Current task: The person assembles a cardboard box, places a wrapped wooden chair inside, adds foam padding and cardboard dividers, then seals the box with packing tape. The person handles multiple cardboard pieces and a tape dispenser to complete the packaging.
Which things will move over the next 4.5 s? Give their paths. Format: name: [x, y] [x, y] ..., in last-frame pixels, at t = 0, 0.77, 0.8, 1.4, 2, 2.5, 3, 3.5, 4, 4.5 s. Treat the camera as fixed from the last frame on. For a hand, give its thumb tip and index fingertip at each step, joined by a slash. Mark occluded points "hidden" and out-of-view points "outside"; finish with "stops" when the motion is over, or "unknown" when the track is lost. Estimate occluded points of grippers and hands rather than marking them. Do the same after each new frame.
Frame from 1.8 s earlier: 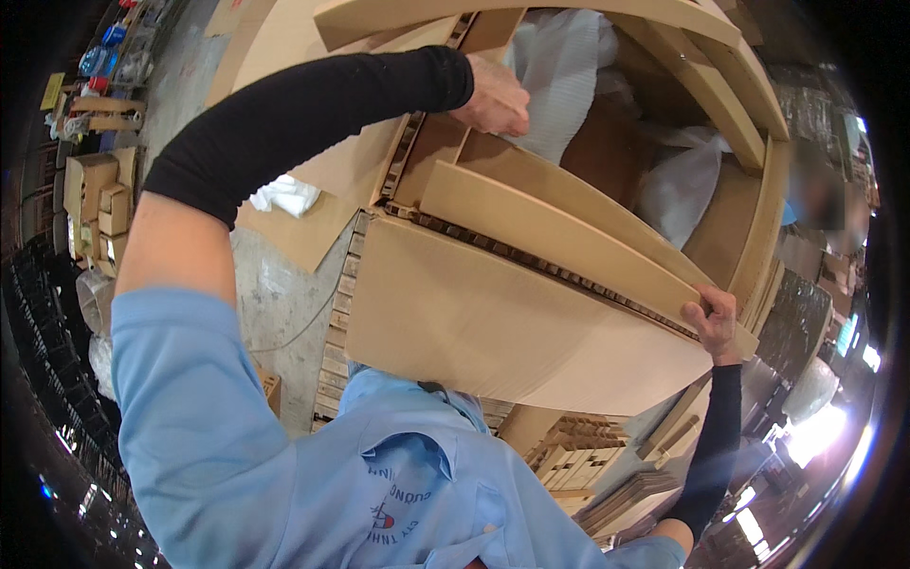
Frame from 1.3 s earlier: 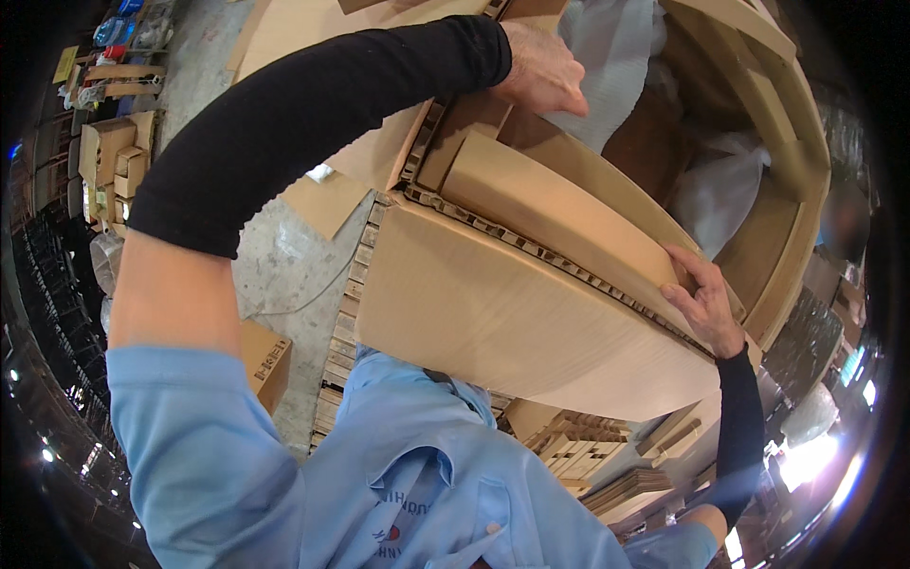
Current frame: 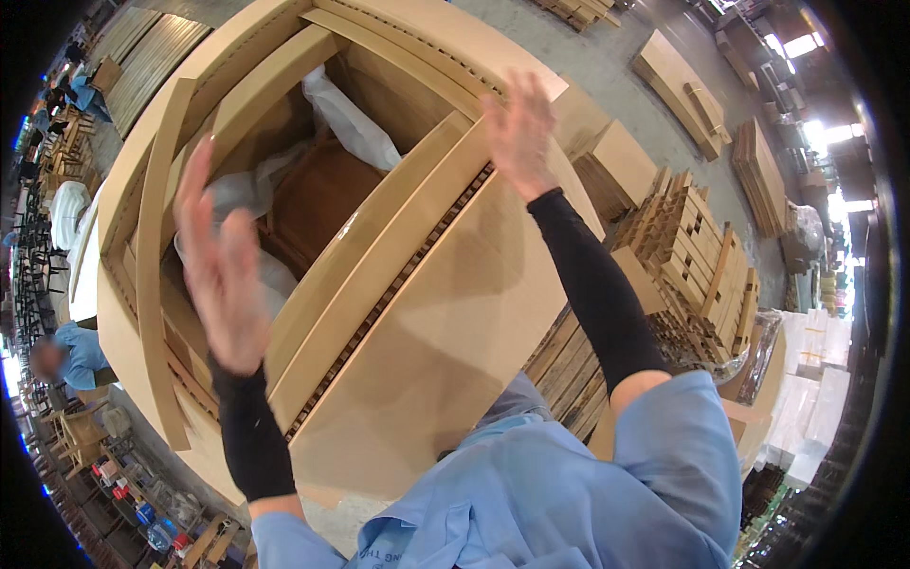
long cardboard strip: [381, 263] [370, 252] [372, 248] [377, 261] [360, 260] [360, 260] [360, 260] [360, 260] [375, 276] [374, 277]
left hand: [234, 216]/[222, 155] [459, 145]/[443, 144] [462, 141]/[446, 142] [478, 120]/[461, 117] [424, 108]/[408, 89] [284, 322]/[251, 301] [191, 394]/[170, 375] [214, 408]/[208, 393] [252, 419]/[251, 426] [245, 417]/[245, 421]
right hand: [473, 108]/[498, 81] [507, 126]/[530, 113] [507, 124]/[530, 111] [508, 121]/[530, 109] [504, 121]/[527, 109] [521, 114]/[535, 104] [522, 106]/[539, 101] [515, 105]/[539, 89] [289, 414]/[296, 383] [302, 405]/[307, 371]

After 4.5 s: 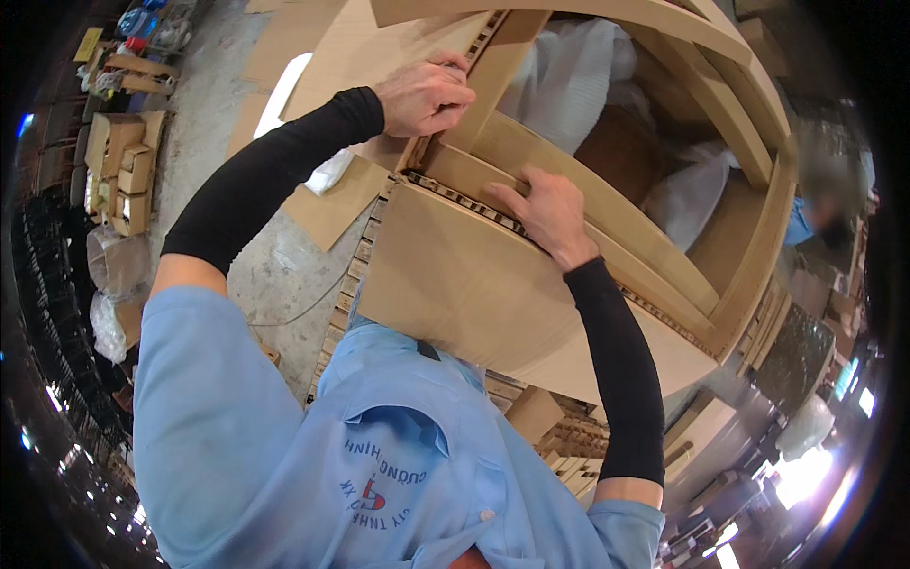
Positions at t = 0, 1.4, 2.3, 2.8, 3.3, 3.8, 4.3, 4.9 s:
long cardboard strip: [594, 239] [596, 265] stops
long cardboard strip: [611, 7] [595, 2] [693, 57] [701, 51] [707, 55] [699, 45] [702, 48] [716, 54]
left hand: [457, 108]/[449, 107] [471, 148]/[456, 136] outside outside outside outside outside outside
right hand: [490, 187]/[524, 188] outside [682, 41]/[684, 36] [669, 27]/[682, 15] [762, 73]/[789, 92] [789, 63]/[819, 93] [753, 64]/[780, 77] [809, 119]/[824, 134]

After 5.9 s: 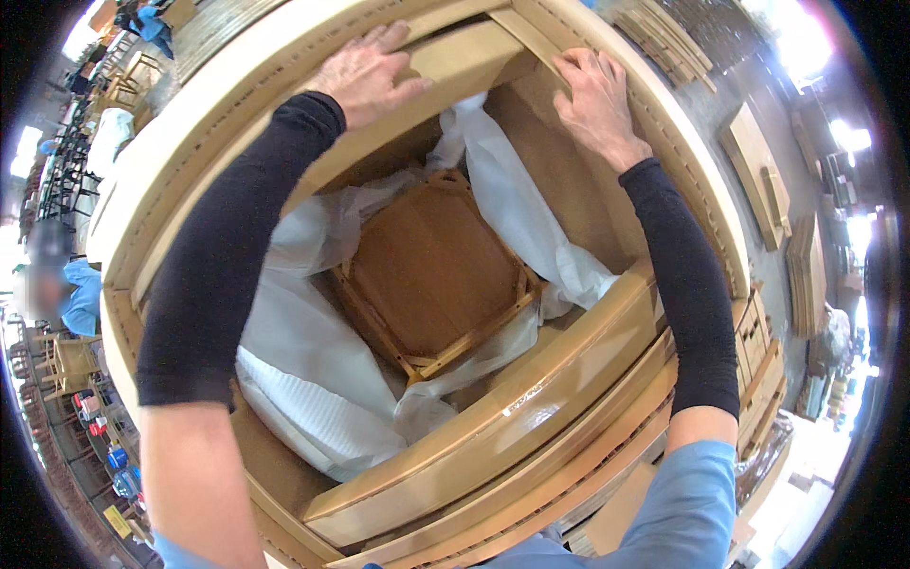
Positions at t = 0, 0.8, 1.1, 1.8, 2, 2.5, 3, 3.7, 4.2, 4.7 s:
long cardboard strip: [291, 97] [249, 146] [217, 190] [202, 311] [202, 311] hidden hidden hidden hidden hidden
left hand: [426, 84]/[394, 68] [334, 175]/[301, 135] [244, 263]/[213, 232] outside [486, 562]/[480, 563] [545, 538]/[545, 532] [626, 515]/[632, 504] outside outside outside
right hand: [556, 78]/[557, 56] [450, 35]/[470, 13] [447, 44]/[478, 41] [509, 478]/[512, 445] [505, 459]/[522, 432] [483, 381]/[462, 355] outside outside outside outside

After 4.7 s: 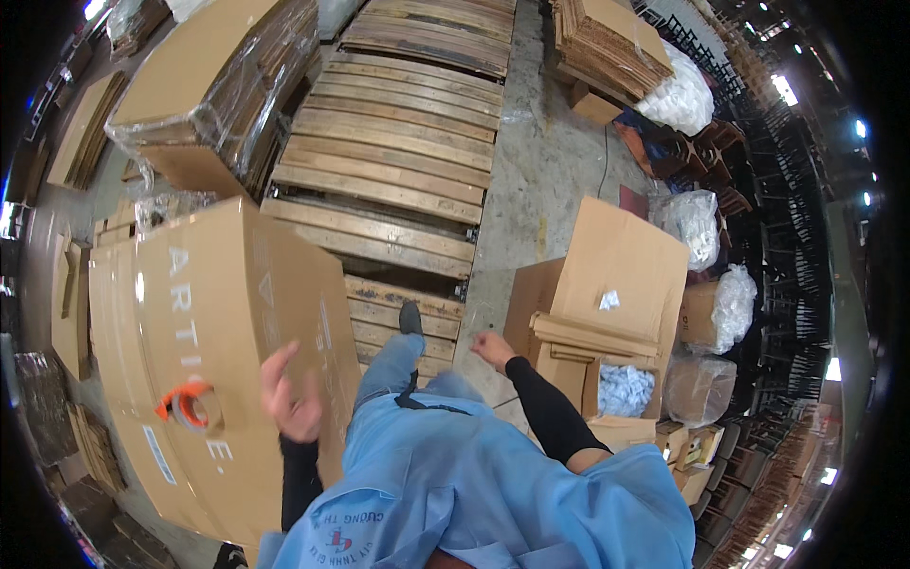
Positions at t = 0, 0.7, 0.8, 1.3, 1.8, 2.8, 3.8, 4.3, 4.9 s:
honeycomb cardboard sheet: [623, 26] [623, 26] [623, 26] [623, 26] [623, 26] [611, 5] outside [571, 13] [586, 139]
left hand: [306, 372]/[296, 373] [334, 215]/[327, 214] [335, 199]/[327, 199] [400, 22]/[395, 24] outside outside outside outside [653, 54]/[663, 65]
right hand: [470, 349]/[474, 340] [514, 177]/[518, 182] [521, 133]/[525, 136] [526, 57]/[524, 61] [576, 32]/[574, 39] outside outside outside [391, 79]/[393, 83]

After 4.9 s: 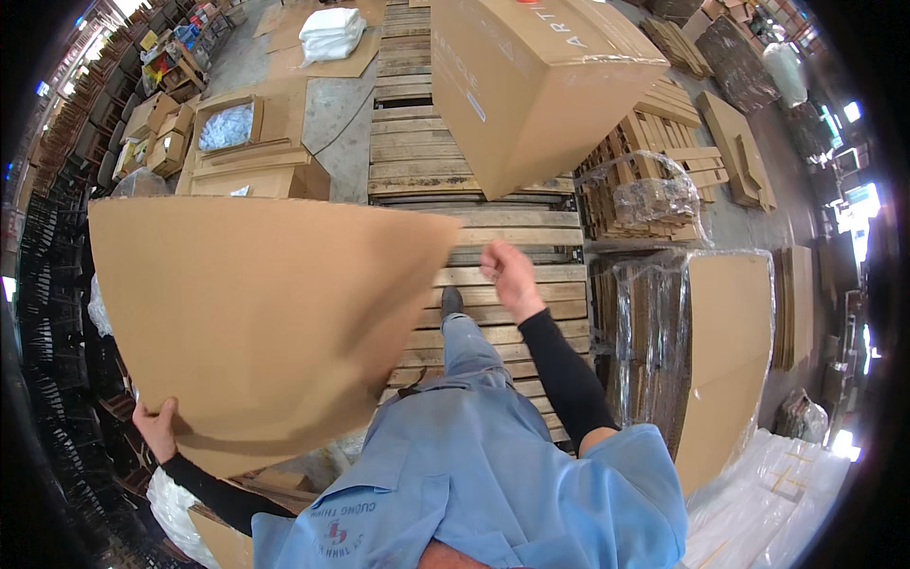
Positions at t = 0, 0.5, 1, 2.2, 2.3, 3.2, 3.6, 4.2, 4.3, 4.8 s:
honeycomb cardboard sheet: [263, 320] [174, 227] [234, 47] outside outside outside outside outside outside outside
orange tape dispenser: hidden outside [533, 4] outside outside outside outside outside stops
left hand: [169, 399]/[157, 387] [114, 276]/[106, 275] [187, 38]/[180, 40] outside outside outside outside outside outside outside
right hand: [493, 243]/[489, 241] [559, 15]/[561, 30] [543, 18]/[551, 21] outside outside outside outside outside stops

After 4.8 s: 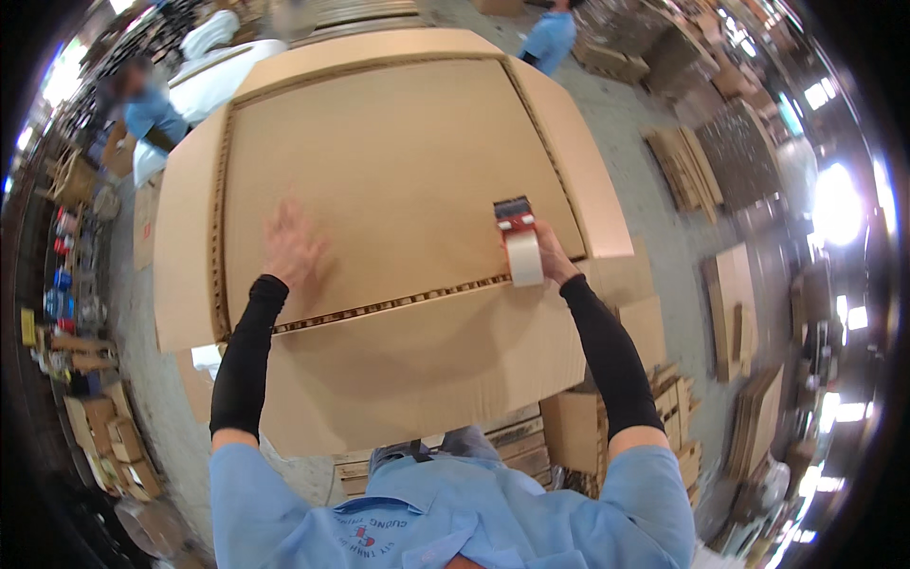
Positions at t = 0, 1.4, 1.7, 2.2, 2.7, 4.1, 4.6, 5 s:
large cardboard box with flaps: [391, 228] [391, 228] [391, 228] [391, 228] [391, 228] [383, 237] [405, 287] [400, 304]
honeycomb cardboard sheet: [387, 178] [451, 199] [402, 196] [391, 196] [382, 187] [368, 200] [368, 200] hidden
orange tape dispenser: [520, 240] [594, 336] [550, 306] [571, 289] [579, 283] [668, 267] [555, 266] [531, 276]
left hand: [323, 239]/[301, 224] [496, 158]/[480, 130] [414, 117]/[389, 103] [278, 137]/[253, 130] [290, 141]/[270, 137] [151, 351]/[152, 331] [286, 336]/[284, 305] [278, 337]/[266, 302]
right hand: [515, 226]/[500, 232] [582, 313]/[579, 294] [593, 281]/[574, 257] [553, 268]/[563, 256] [563, 270]/[569, 256] [668, 252]/[657, 238] [555, 271]/[551, 247] [539, 282]/[532, 261]

